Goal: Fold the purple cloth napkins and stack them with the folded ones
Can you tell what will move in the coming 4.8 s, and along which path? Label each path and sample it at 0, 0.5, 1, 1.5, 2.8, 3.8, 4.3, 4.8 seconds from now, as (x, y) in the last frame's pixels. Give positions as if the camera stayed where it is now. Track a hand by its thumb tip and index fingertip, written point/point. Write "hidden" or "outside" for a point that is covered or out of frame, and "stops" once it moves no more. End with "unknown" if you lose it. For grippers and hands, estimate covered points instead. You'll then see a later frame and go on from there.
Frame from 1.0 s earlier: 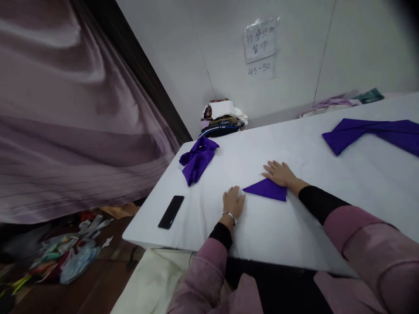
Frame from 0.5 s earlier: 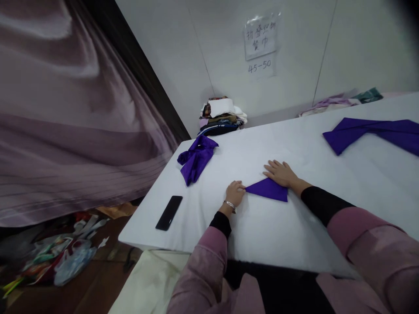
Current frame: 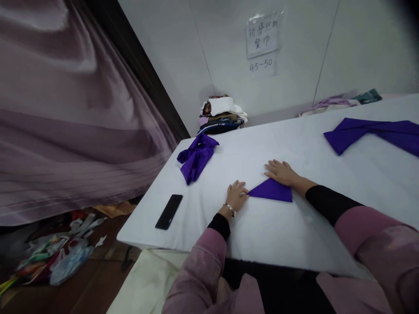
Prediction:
left hand: (247, 197)/(249, 195) (248, 195)/(250, 197) (251, 198)/(251, 198) (248, 199)/(251, 200) (253, 196)/(250, 201) (259, 185)/(257, 177) (279, 194)/(265, 180) (288, 204)/(273, 184)

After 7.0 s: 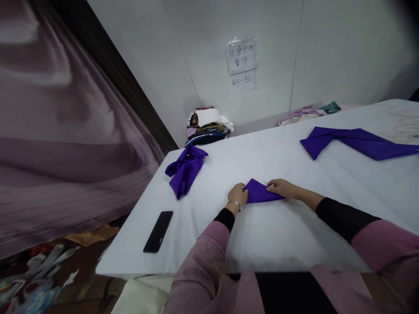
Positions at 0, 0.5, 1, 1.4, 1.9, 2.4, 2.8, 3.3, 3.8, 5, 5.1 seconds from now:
left hand: (247, 190)/(246, 186) (266, 199)/(260, 185) unknown
right hand: (266, 189)/(265, 188) (270, 192)/(268, 187) (242, 207)/(240, 187) (260, 206)/(256, 186) (265, 207)/(260, 187) stops

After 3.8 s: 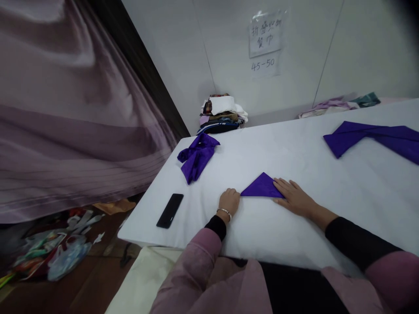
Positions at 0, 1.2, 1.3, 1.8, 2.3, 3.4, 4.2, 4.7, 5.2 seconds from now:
purple triangular folded napkin: (263, 187) (267, 186) (266, 186) (268, 186) (294, 189) (360, 153) (378, 159) (393, 172) (378, 157)
left hand: (237, 197)/(239, 198) (261, 182)/(256, 174) (260, 182)/(255, 174) (264, 184)/(263, 181) (288, 184)/(286, 180) (299, 181)/(304, 184) stops
right hand: (274, 200)/(271, 181) (272, 199)/(270, 180) (271, 199)/(270, 180) (276, 191)/(275, 172) (304, 191)/(294, 176) (382, 150)/(373, 151) (400, 161)/(391, 159) (399, 175)/(403, 174) (380, 161)/(388, 158)

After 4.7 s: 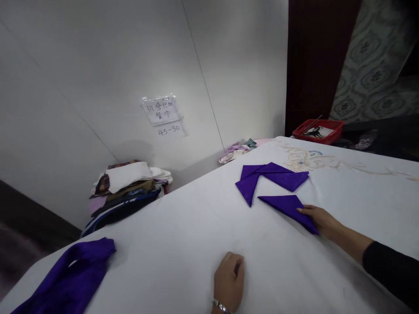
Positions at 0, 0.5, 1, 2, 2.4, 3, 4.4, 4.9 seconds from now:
purple triangular folded napkin: (291, 208) (277, 197) (264, 191) (262, 192) (266, 190) stops
right hand: (295, 211)/(296, 207) (280, 200)/(282, 196) (260, 197)/(265, 195) (259, 200)/(263, 196) (266, 198)/(269, 194) (269, 195)/(273, 193) (255, 203)/(256, 192) (254, 191)/(258, 183)

